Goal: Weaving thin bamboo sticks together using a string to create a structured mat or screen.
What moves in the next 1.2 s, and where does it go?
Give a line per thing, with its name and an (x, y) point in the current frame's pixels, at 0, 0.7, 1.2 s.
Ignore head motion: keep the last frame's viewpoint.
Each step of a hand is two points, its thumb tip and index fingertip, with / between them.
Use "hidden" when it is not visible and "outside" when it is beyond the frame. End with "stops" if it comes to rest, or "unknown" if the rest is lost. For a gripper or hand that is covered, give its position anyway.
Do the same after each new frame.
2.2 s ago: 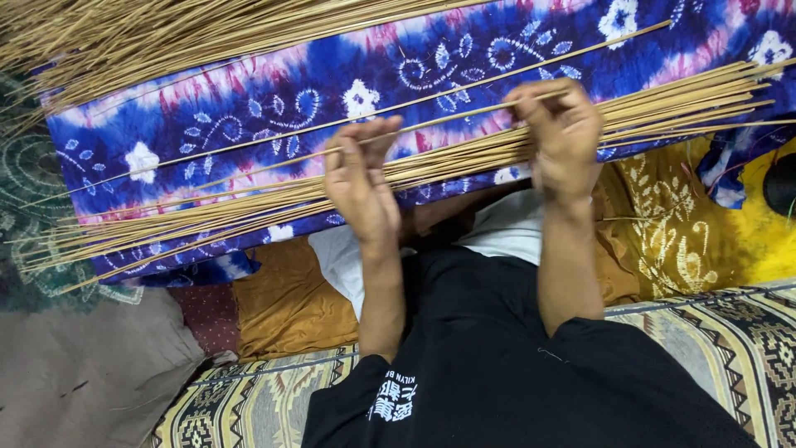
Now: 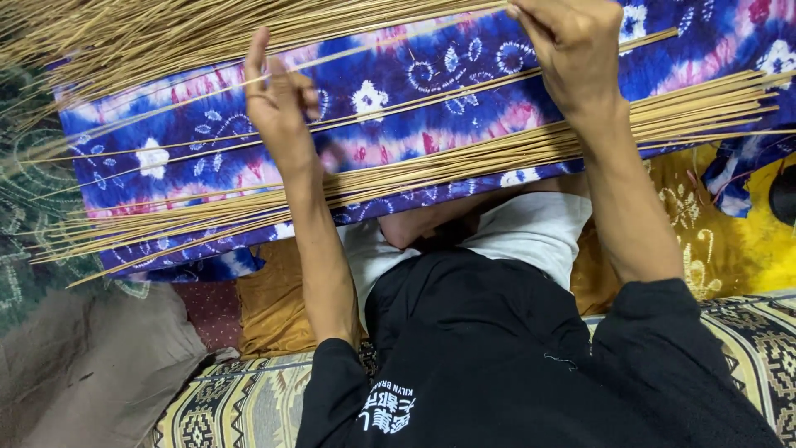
thin bamboo stick: (311, 63) (415, 108) (504, 110)
left hand: (273, 65)/(266, 33) (267, 178)/(291, 164) (369, 147)/(391, 142)
right hand: (510, 8)/outside (615, 26)/(629, 18) (544, 84)/(525, 95)

